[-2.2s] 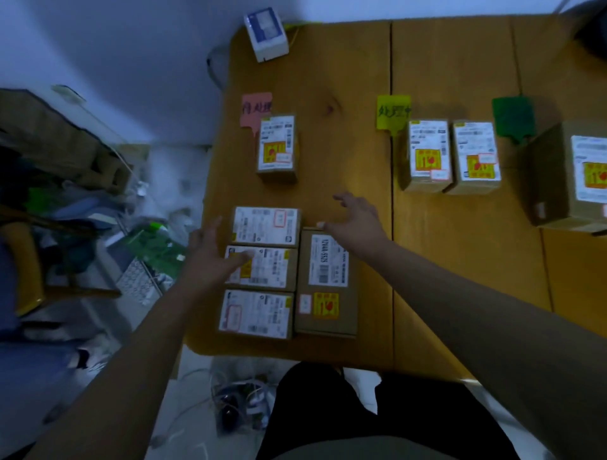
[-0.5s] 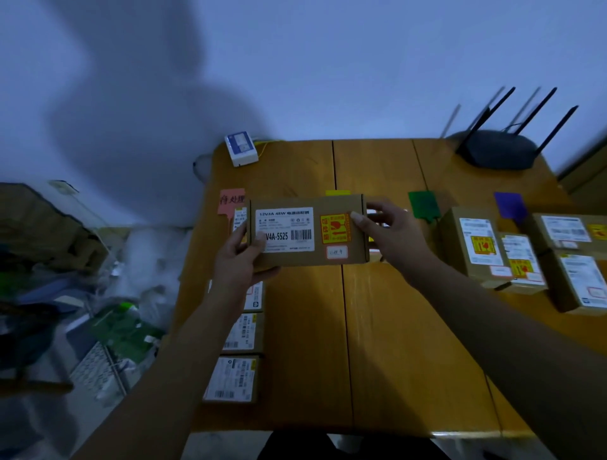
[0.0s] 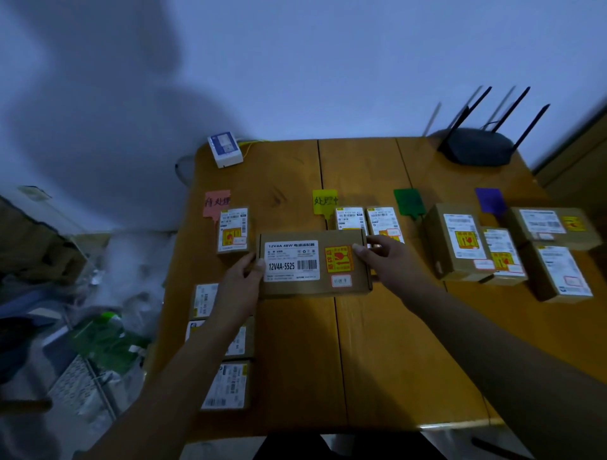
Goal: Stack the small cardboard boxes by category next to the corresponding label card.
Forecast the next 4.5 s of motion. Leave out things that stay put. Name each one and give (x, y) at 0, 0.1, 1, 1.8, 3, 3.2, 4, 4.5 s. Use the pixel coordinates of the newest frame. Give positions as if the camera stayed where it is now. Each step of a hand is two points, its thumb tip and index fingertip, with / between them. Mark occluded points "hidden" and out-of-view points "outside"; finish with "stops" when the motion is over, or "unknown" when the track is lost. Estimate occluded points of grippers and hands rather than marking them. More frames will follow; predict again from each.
flat brown box with 12V4A-5525 label: (313, 263) (324, 266) (378, 280) stops
small box with white label and red-bordered tag: (209, 300) (209, 300) (209, 300) (209, 300) (160, 294) (137, 301) (204, 293) (207, 222)
small box with white label and yellow sticker: (228, 340) (228, 340) (228, 340) (217, 337) (235, 317) (243, 311) (239, 296) (262, 221)
left hand: (261, 257)/(257, 250) (272, 261)/(263, 253) (336, 278)/(326, 274) (189, 305)/(170, 296) (144, 304)/(118, 285) (122, 300)/(95, 273) (200, 282)/(199, 283) (197, 218)/(195, 201)
right hand: (358, 245)/(360, 236) (367, 249)/(370, 240) (408, 273)/(414, 262) (235, 330)/(263, 305) (249, 312)/(266, 291) (259, 307)/(273, 283) (239, 302)/(263, 278) (284, 225)/(287, 202)

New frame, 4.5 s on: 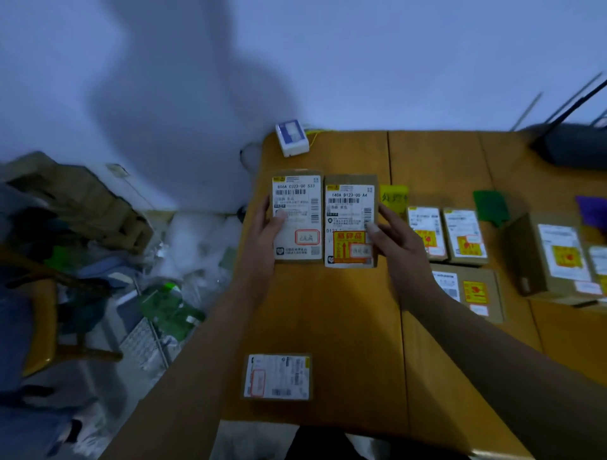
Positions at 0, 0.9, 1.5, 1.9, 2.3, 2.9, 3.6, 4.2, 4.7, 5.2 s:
small box with white label and red-bordered tag: (297, 217) (356, 240) (363, 238) (367, 255) (362, 266) (285, 264) (326, 241) (545, 284) outside outside
small box with white label and yellow sticker: (350, 221) (413, 239) (418, 242) (418, 259) (411, 270) (339, 225) (331, 224) stops
left hand: (287, 213)/(282, 195) (338, 235)/(332, 216) (344, 234)/(342, 219) (348, 251)/(341, 236) (348, 266)/(346, 262) (273, 265)/(274, 264) (313, 241)/(312, 234) (493, 280)/(478, 260) (574, 334)/(559, 327) (568, 336)/(548, 325)
right hand: (371, 227)/(374, 202) (432, 241)/(433, 220) (438, 248)/(441, 226) (436, 264)/(437, 246) (428, 275)/(428, 257) (349, 225)/(357, 221) (358, 238)/(350, 240) (547, 288)/(536, 272) outside/(604, 337) outside

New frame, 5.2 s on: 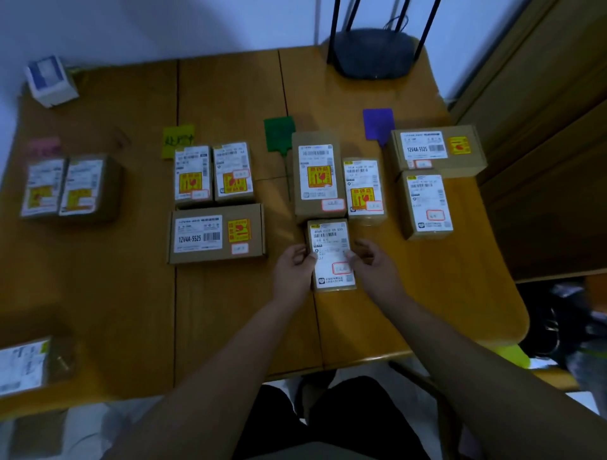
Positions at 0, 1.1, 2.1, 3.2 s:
small box with white label and red-bordered tag: (331, 254) hidden (194, 276) (194, 276)
small box with white barcode label and red-bordered tag: (25, 366) (25, 366) outside outside
left hand: (313, 255)/(306, 247) outside outside outside
right hand: (349, 251)/(354, 242) outside/(17, 324) outside outside/(20, 236)

